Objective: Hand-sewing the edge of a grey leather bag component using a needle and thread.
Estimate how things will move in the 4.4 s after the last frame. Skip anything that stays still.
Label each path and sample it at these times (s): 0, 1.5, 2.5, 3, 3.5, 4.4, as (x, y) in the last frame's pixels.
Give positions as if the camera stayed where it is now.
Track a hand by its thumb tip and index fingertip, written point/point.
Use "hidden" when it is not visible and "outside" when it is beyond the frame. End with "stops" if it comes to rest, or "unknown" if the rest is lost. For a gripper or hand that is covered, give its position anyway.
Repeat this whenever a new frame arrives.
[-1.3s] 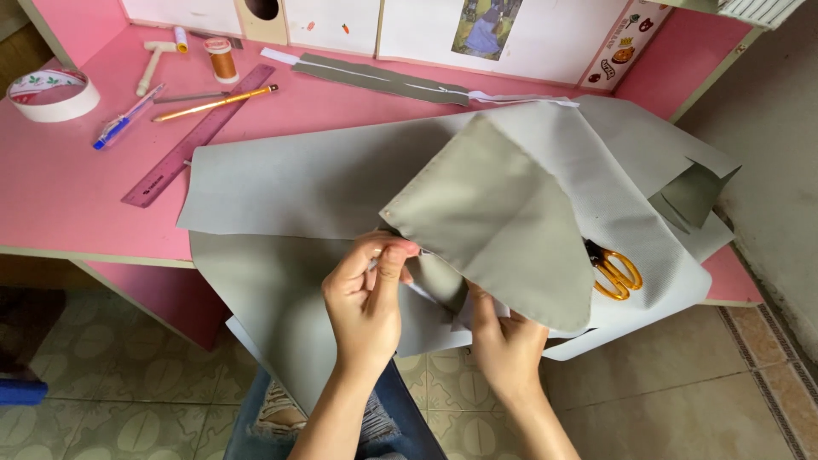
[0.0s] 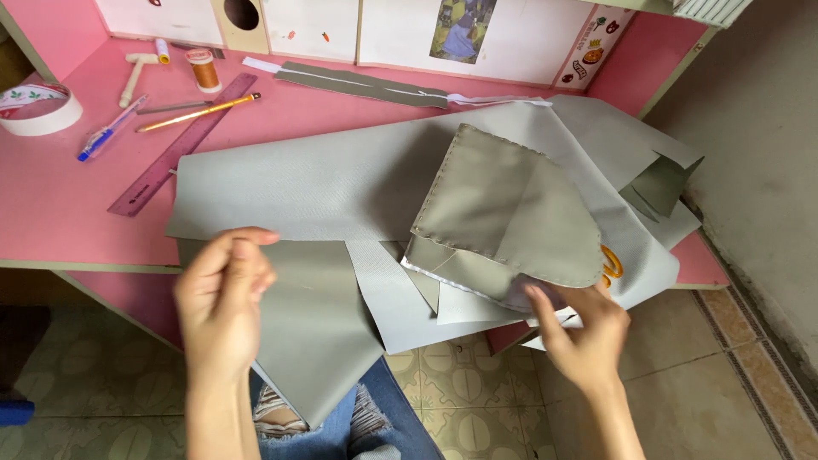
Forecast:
sewing needle with thread: (274, 240) (464, 252) (462, 250) (464, 257) (453, 266) (463, 246)
left hand: (242, 243)/(274, 243) (455, 258)/(456, 255) (456, 257)/(452, 258) (469, 266)/(449, 259) (463, 283)/(441, 266) (449, 272)/(454, 272)
right hand: (534, 289)/(539, 300) (483, 243)/(474, 243) (476, 248)/(467, 247) (489, 253)/(472, 265) (473, 250)/(463, 255) (458, 263)/(453, 263)

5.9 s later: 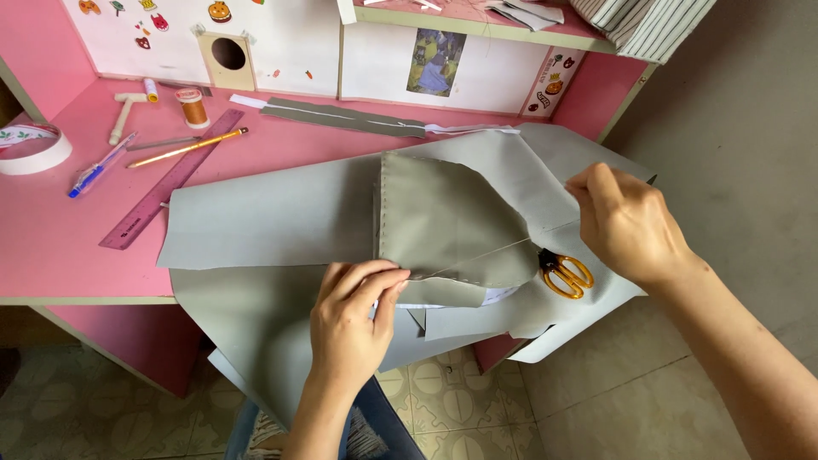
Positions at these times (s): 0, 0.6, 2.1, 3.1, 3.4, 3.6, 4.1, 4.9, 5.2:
sewing needle with thread: (571, 192) (444, 258) (432, 266) stops
left hand: (398, 280)/(405, 273) (413, 275)/(424, 283) (415, 276)/(419, 277) stops
right hand: (591, 188)/(587, 188) (465, 249)/(443, 237) (439, 251)/(436, 268) stops

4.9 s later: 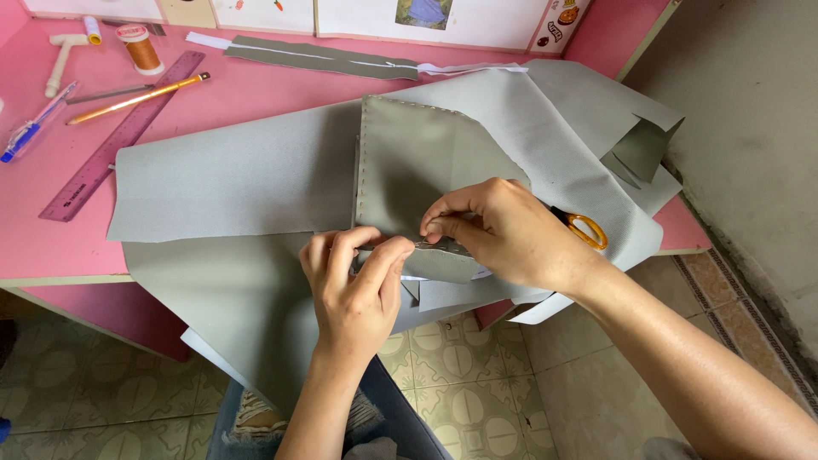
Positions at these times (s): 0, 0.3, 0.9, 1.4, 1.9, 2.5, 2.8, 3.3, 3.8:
grey stitched leather bag piece: (433, 181) (431, 182) (435, 182) (432, 184) (439, 186) (441, 193) (442, 193) (429, 194) (415, 189)
sewing needle with thread: (423, 238) (422, 239) (426, 237) (416, 239) (422, 218) (426, 262) (443, 247) stops
left hand: (403, 245)/(410, 248) (403, 246)/(410, 249) (406, 242)/(410, 242) (400, 239)/(403, 239) (423, 261)/(410, 256) (414, 275)/(413, 277) (442, 261)/(439, 253) (433, 249)/(436, 259) (436, 263)/(440, 251)
right hand: (435, 221)/(426, 238) (433, 222)/(428, 240) (436, 229)/(430, 235) (425, 236)/(419, 242) (440, 261)/(445, 247) (459, 235)/(464, 240) (460, 242)/(460, 249) (448, 240)/(450, 248) (444, 237)/(447, 234)

